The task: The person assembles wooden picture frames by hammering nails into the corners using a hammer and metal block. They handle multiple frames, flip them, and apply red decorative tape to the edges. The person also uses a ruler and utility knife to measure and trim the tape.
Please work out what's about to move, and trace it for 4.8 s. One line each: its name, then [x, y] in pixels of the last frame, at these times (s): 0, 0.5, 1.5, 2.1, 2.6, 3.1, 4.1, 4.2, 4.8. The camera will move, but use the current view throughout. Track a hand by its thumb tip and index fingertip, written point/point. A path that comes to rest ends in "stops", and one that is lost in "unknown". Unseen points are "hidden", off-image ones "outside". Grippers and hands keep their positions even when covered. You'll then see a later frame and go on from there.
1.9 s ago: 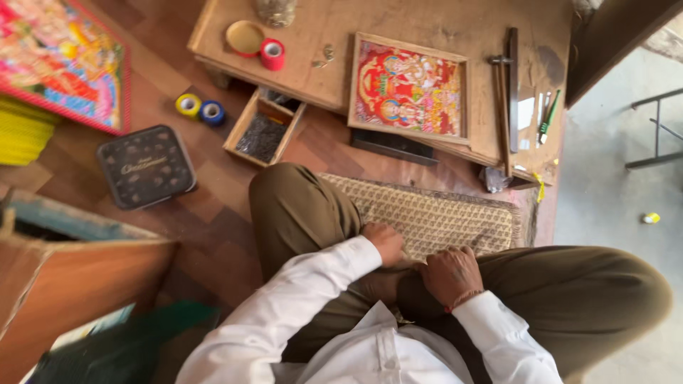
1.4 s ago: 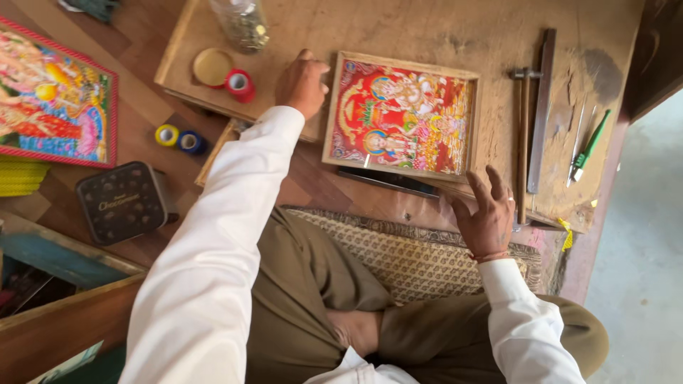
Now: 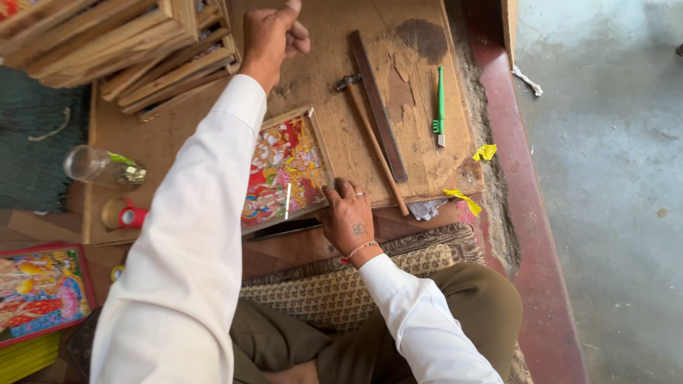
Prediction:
crumpled white wiping scrap: [426, 209] [426, 209] [426, 209] [426, 209] hidden hidden [402, 208] [390, 247] [332, 185]
left hand: [304, 4]/[307, 16] [256, 160]/[232, 126] [242, 235]/[235, 230] [239, 198]/[219, 146] [245, 191]/[222, 158] [403, 248]/[399, 230] [415, 231]/[408, 222] [392, 246]/[389, 237] [247, 197]/[221, 153]
right hand: [323, 217]/[325, 188] [336, 206]/[335, 179] [362, 189]/[361, 172] [257, 188]/[277, 152] [409, 231]/[372, 196] [479, 275]/[401, 201] [361, 215]/[378, 172] [352, 230]/[365, 182] [331, 179]/[340, 164]

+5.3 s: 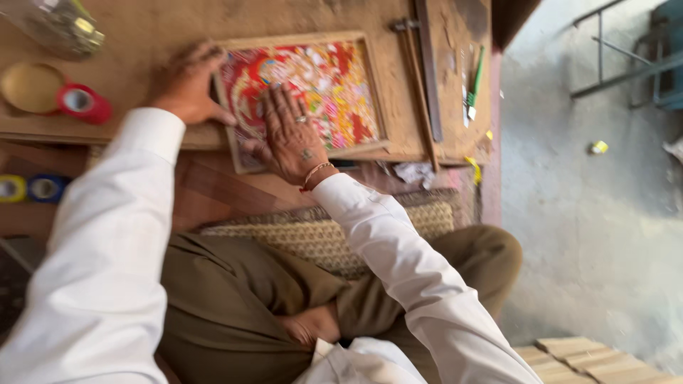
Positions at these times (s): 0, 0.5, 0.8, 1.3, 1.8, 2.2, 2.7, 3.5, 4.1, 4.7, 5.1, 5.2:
crumpled white wiping scrap: hidden hidden hidden [353, 93] [282, 58] [360, 63] [245, 144] [408, 167] hidden hidden hidden hidden
left hand: [236, 123]/[225, 44] [232, 130]/[222, 52] [230, 120]/[223, 50] [230, 127]/[221, 45] [224, 130]/[217, 49] [228, 130]/[218, 49] [226, 126]/[219, 45] [245, 142]/[227, 95] [242, 159]/[238, 149] [240, 150]/[224, 135] [114, 104]/[83, 85] [108, 103]/[90, 86]
right hand: [247, 142]/[268, 88] [294, 88]/[327, 31] [235, 126]/[259, 56] [313, 158]/[345, 97] [241, 123]/[259, 52] [333, 122]/[368, 68] [263, 185]/[250, 143] [392, 187]/[394, 178] [382, 143]/[383, 137] [381, 141]/[382, 134] [389, 148]/[395, 137] [388, 153]/[394, 141]

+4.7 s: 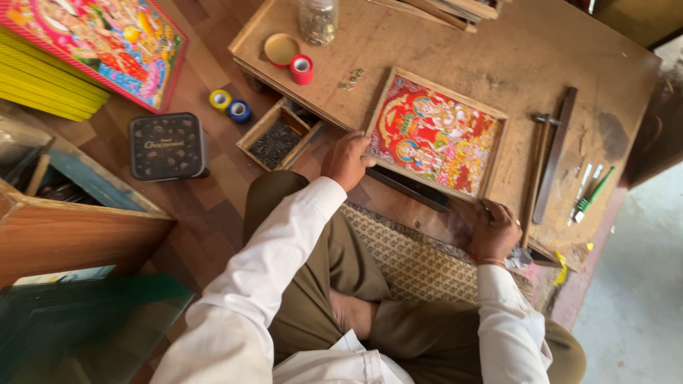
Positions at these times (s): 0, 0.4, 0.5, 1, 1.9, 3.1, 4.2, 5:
red polka-dot tape roll: [302, 69] [302, 70] [302, 70] [420, 226] [392, 208] [337, 166] stops
left hand: [368, 154]/[364, 139] [311, 86]/[305, 66] [308, 84]/[308, 69] [400, 232]/[410, 219] [395, 221]/[383, 208] [347, 170]/[342, 160] [353, 166]/[346, 157] [352, 166]/[348, 162]
right hand: [480, 206]/[484, 200] [486, 215]/[496, 208] [484, 217]/[494, 210] [433, 231]/[429, 209] [438, 215]/[439, 218] [479, 219]/[478, 223] [479, 215]/[480, 222] [480, 220]/[484, 218]

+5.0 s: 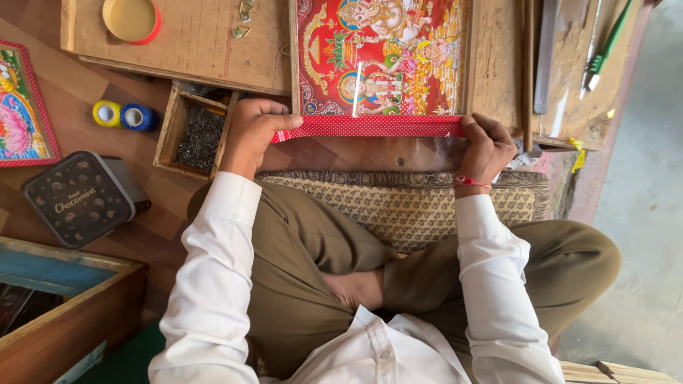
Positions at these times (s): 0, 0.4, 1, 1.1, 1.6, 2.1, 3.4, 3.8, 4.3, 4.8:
wooden-framed deity picture: [382, 53] [380, 53] [379, 52] [380, 53] [379, 54] [380, 54] [382, 50] [428, 80] [482, 23] [393, 54]
red polka-dot tape roll: [276, 130] [282, 127] [285, 129] [291, 129] hidden hidden hidden [339, 156] [479, 216] [520, 165]
left hand: [298, 120]/[293, 115] [301, 114]/[297, 111] [299, 113]/[294, 107] [298, 112]/[291, 104] [332, 121]/[315, 96] [342, 125]/[326, 81] [328, 103]/[313, 66] [338, 91]/[336, 83] [359, 84]/[267, 9] [333, 60]/[301, 43]
right hand: [470, 120]/[475, 115] [349, 150]/[351, 110] [410, 148]/[457, 110] [420, 140]/[458, 112] [444, 116]/[460, 81] [432, 122]/[462, 82] [462, 115]/[461, 79] [478, 110]/[485, 85] [494, 112]/[499, 88] [466, 46]/[453, 9]

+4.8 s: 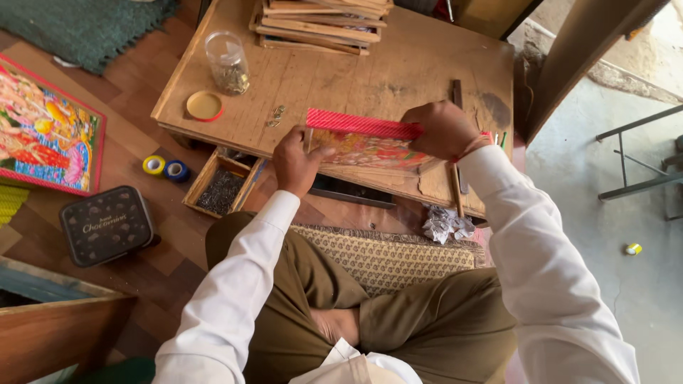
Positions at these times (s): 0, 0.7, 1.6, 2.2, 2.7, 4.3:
wooden-framed deity picture: [371, 143] [372, 146] [366, 148] [363, 152] [385, 148] [360, 156]
red polka-dot tape roll: [447, 207] [477, 146] [473, 146] [461, 148] [471, 144] [382, 236]
left hand: [335, 145]/[317, 134] [317, 112]/[316, 120] [418, 146]/[425, 131] [461, 147]/[456, 143] [363, 137]/[360, 126] [323, 168]/[317, 146]
right hand: [411, 146]/[403, 127] [370, 139]/[370, 125] [495, 135]/[480, 136] [473, 139]/[463, 138] [471, 134]/[476, 129] [393, 203]/[387, 205]

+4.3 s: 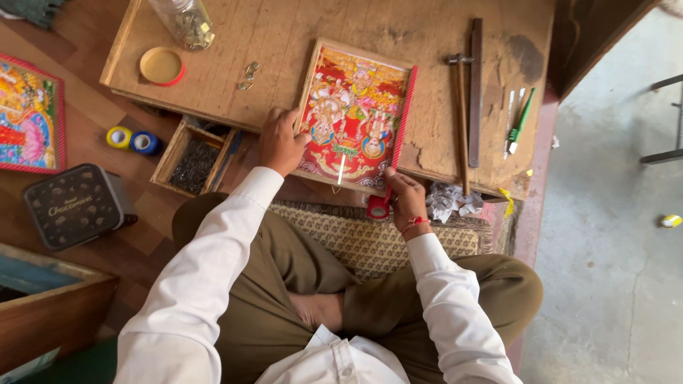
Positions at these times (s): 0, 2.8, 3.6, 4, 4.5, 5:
left hand: [308, 134]/[301, 107] [333, 70]/[319, 53] [375, 103]/[382, 77] [336, 89]/[316, 60] [313, 88]/[296, 68] [313, 88]/[300, 62]
right hand: [391, 172]/[385, 174] [368, 196]/[386, 176] [301, 199]/[300, 180] [388, 182]/[398, 167] [417, 135]/[426, 130] [465, 141]/[474, 149]

